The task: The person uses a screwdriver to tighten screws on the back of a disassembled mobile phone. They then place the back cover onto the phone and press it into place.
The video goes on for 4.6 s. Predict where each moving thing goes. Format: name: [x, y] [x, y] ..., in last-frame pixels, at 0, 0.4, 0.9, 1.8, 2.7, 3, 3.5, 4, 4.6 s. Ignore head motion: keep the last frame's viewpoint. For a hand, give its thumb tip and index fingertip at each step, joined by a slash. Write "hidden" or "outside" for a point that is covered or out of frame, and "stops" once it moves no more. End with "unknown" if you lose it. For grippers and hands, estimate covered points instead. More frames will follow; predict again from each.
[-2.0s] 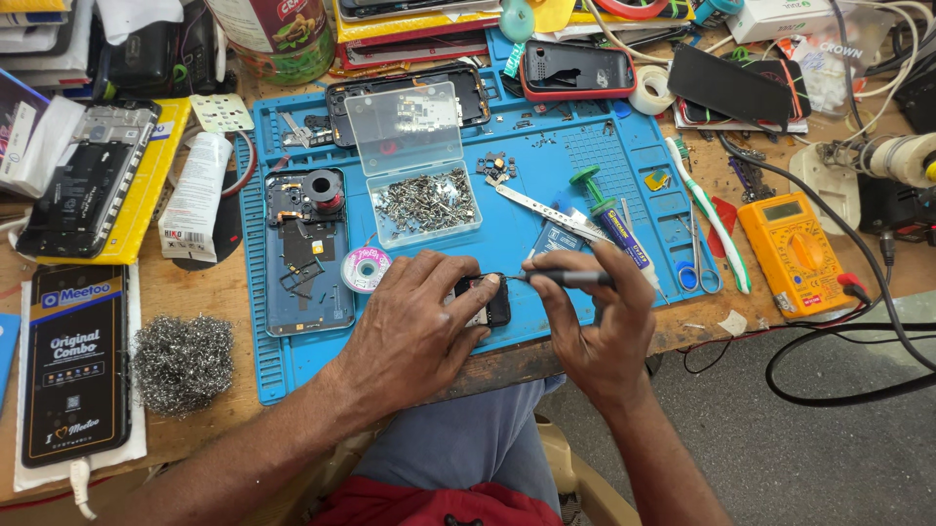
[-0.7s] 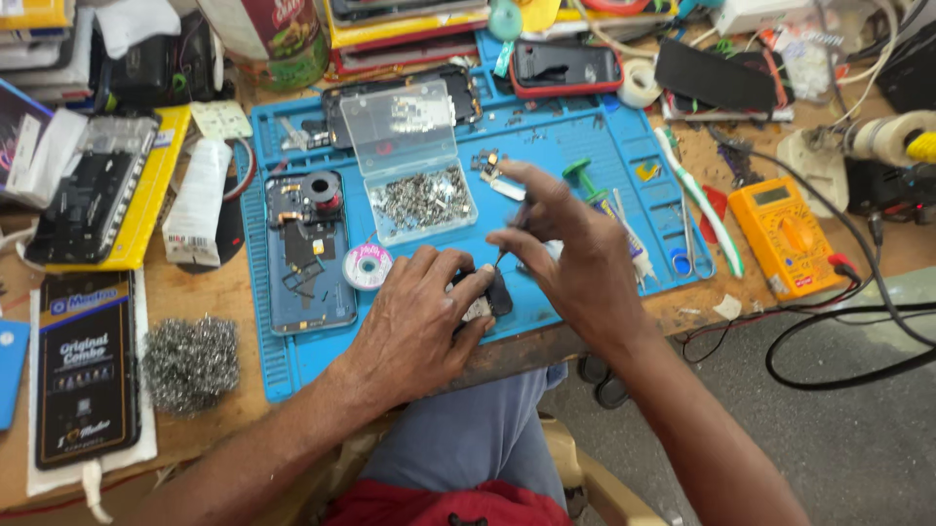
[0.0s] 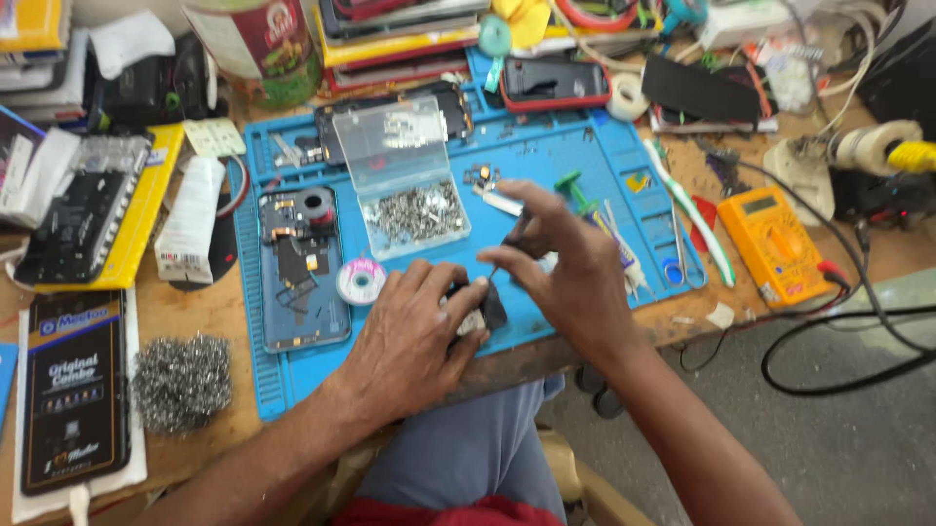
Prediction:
black keypad phone with open back: [480, 310] [480, 297] [484, 291] [482, 308] [494, 298] [504, 304] [495, 306] [458, 300] [445, 299]
black and silver precision screwdriver: [515, 238] [517, 229] [525, 218] [512, 241] [587, 333] [598, 334] [584, 349] [659, 279] [527, 142]
left hand: [482, 337]/[487, 283] [480, 331]/[484, 278] [480, 329]/[487, 277] [483, 329]/[488, 279] [478, 337]/[454, 245] [453, 298]/[464, 272] [446, 331]/[453, 274] [424, 344]/[407, 283] [408, 351]/[398, 289]
right hand: [495, 251]/[514, 180] [490, 249]/[508, 185] [498, 236]/[523, 172] [478, 251]/[492, 176] [544, 329]/[541, 319] [553, 332]/[554, 320] [544, 333]/[541, 304] [748, 214]/[670, 235] [504, 150]/[573, 69]

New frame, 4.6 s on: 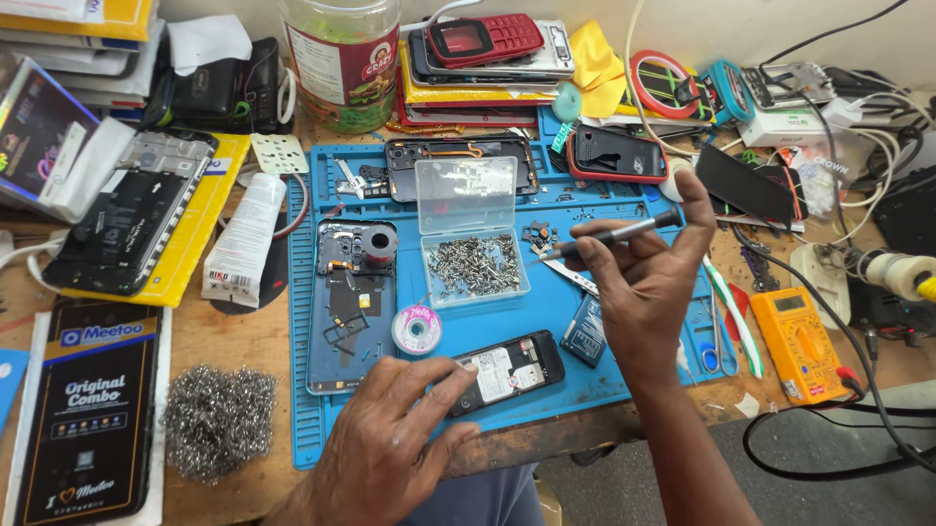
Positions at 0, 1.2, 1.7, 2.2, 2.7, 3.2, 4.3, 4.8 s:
black and silver precision screwdriver: [611, 237] [566, 233] [560, 232] [576, 227] [590, 227] [611, 231] stops
left hand: [469, 434]/[468, 369] [470, 436]/[466, 376] [471, 435]/[466, 377] [460, 412]/[461, 370] [512, 280]/[513, 245] [469, 262]/[507, 243] [464, 280]/[476, 241] [465, 285]/[482, 260]
right hand: [586, 239]/[669, 178] [532, 243]/[583, 194] [529, 242]/[575, 193] [557, 226]/[618, 179] [571, 221]/[628, 180] [593, 222]/[656, 187] stops

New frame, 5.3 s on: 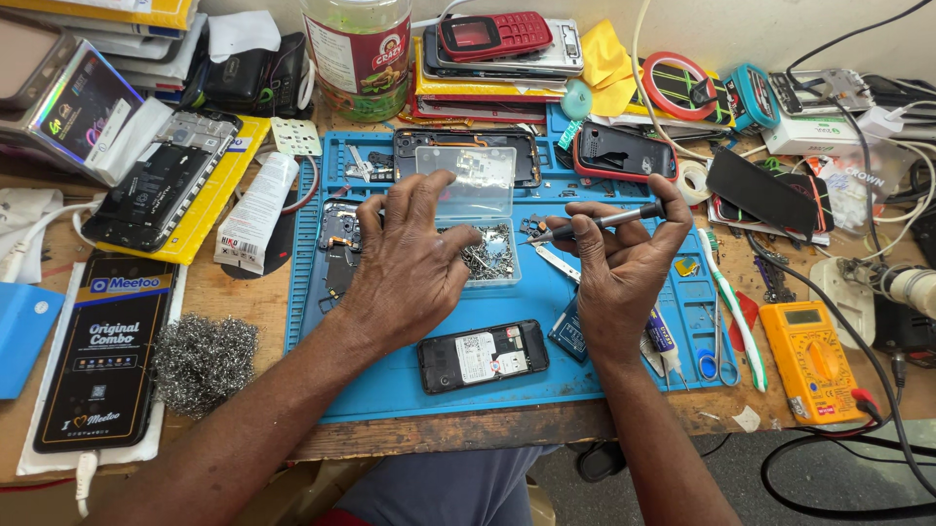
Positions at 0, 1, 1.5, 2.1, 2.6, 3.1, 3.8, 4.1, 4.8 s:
black and silver precision screwdriver: [597, 224] [569, 227] [572, 231] [573, 234] [571, 235] [574, 235] [572, 237] [572, 235] [538, 224]
left hand: [453, 267]/[472, 247] [461, 287]/[482, 265] [451, 279]/[471, 261] [442, 269]/[462, 261] [453, 274]/[478, 267] [439, 266]/[469, 243] [430, 257]/[450, 238] [441, 263]/[469, 254] [433, 264]/[456, 257]
right hand: [579, 221]/[643, 181] [546, 228]/[602, 184] [551, 231]/[608, 190] [552, 234]/[609, 194] [552, 236]/[610, 197] [551, 236]/[609, 195] [550, 238]/[606, 196] [548, 238]/[606, 196] [518, 228]/[561, 184]

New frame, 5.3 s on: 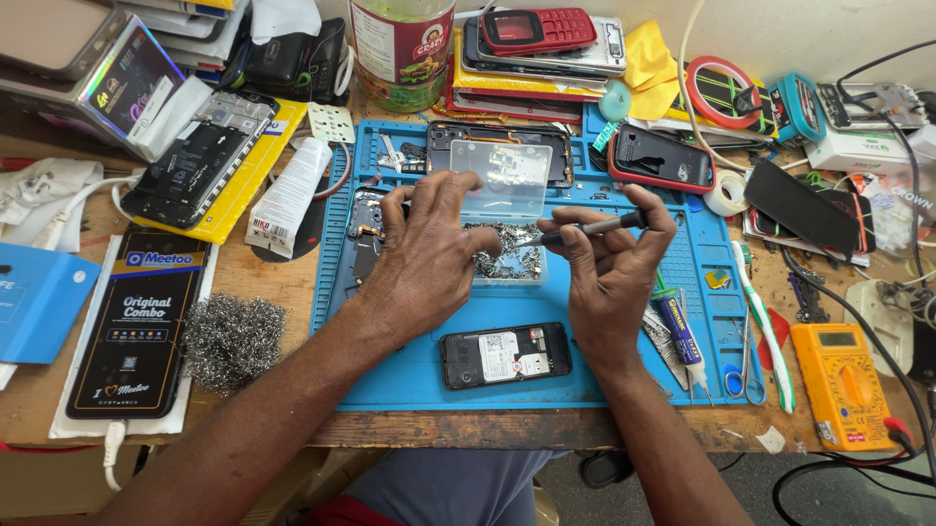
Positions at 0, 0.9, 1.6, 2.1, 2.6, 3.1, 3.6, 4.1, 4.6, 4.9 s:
black and silver precision screwdriver: [589, 229] [582, 235] [592, 240] [596, 241] [599, 242] [601, 242] [554, 244] [564, 242] [575, 238] [579, 239]
left hand: [466, 253]/[492, 257] [461, 261]/[491, 270] [458, 257]/[493, 269] [463, 254]/[497, 268] [461, 245]/[502, 243] [486, 294]/[497, 229] [468, 289]/[473, 228] [473, 287]/[481, 246] [488, 280]/[483, 264] [481, 273]/[480, 263]
right hand: [567, 229]/[620, 192] [557, 237]/[608, 198] [575, 240]/[632, 203] [580, 239]/[637, 205] [580, 241]/[638, 204] [581, 240]/[642, 208] [535, 246]/[578, 211] [548, 241]/[594, 206] [565, 234]/[614, 198] [570, 234]/[618, 201]

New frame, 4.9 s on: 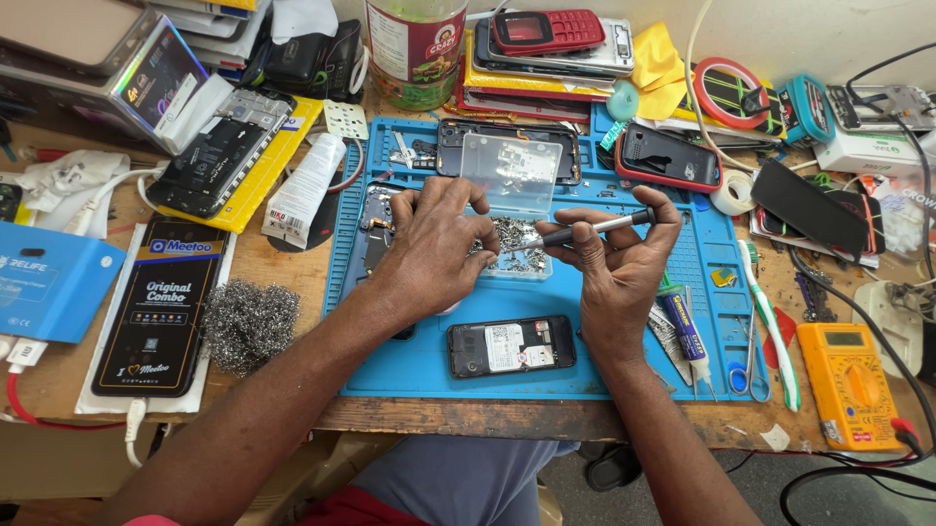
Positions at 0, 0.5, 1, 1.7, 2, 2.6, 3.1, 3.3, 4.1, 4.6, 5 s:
black and silver precision screwdriver: [588, 229] [591, 228] [597, 228] [601, 231] [597, 233] [598, 237] [634, 234] [663, 230] [672, 233] [674, 236] [688, 236]
left hand: [491, 264]/[490, 254] [497, 259]/[497, 248] [511, 272]/[505, 259] [513, 270]/[504, 259] [512, 270]/[504, 258] [509, 269]/[502, 258] [487, 244]/[507, 234] [513, 277]/[531, 259] [493, 251]/[509, 238] [483, 237]/[510, 244] [469, 235]/[517, 240]
right hand: [579, 225]/[628, 193] [583, 223]/[634, 190] [589, 224]/[641, 192] [596, 227]/[648, 194] [590, 230]/[643, 195] [590, 232]/[645, 198] [626, 228]/[691, 199] [656, 223]/[725, 206] [666, 225]/[737, 207] [674, 227]/[743, 211] [681, 227]/[752, 214]

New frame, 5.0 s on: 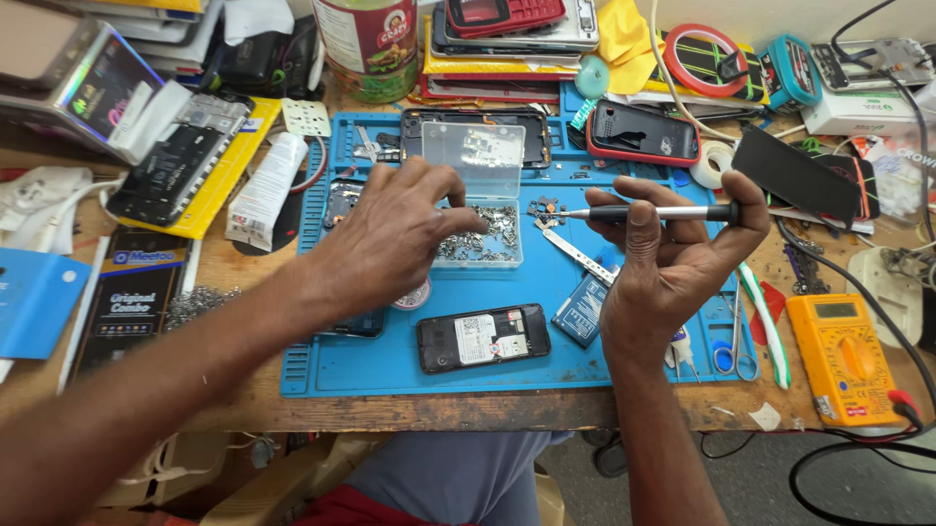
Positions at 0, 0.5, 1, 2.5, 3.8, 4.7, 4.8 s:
black and silver precision screwdriver: [651, 213] [642, 201] [630, 194] [565, 202] [579, 214] [609, 205] [611, 205]
left hand: [435, 228]/[485, 230] [458, 241]/[505, 222] [454, 238]/[501, 224] [441, 235]/[478, 212] [498, 248]/[492, 239] [465, 193]/[447, 208] [465, 195]/[435, 211]
right hand: [641, 205]/[715, 186] [628, 189]/[703, 176] [614, 185]/[684, 169] [548, 205]/[593, 167] [564, 215]/[619, 185] [597, 200]/[664, 177] [595, 200]/[665, 177]

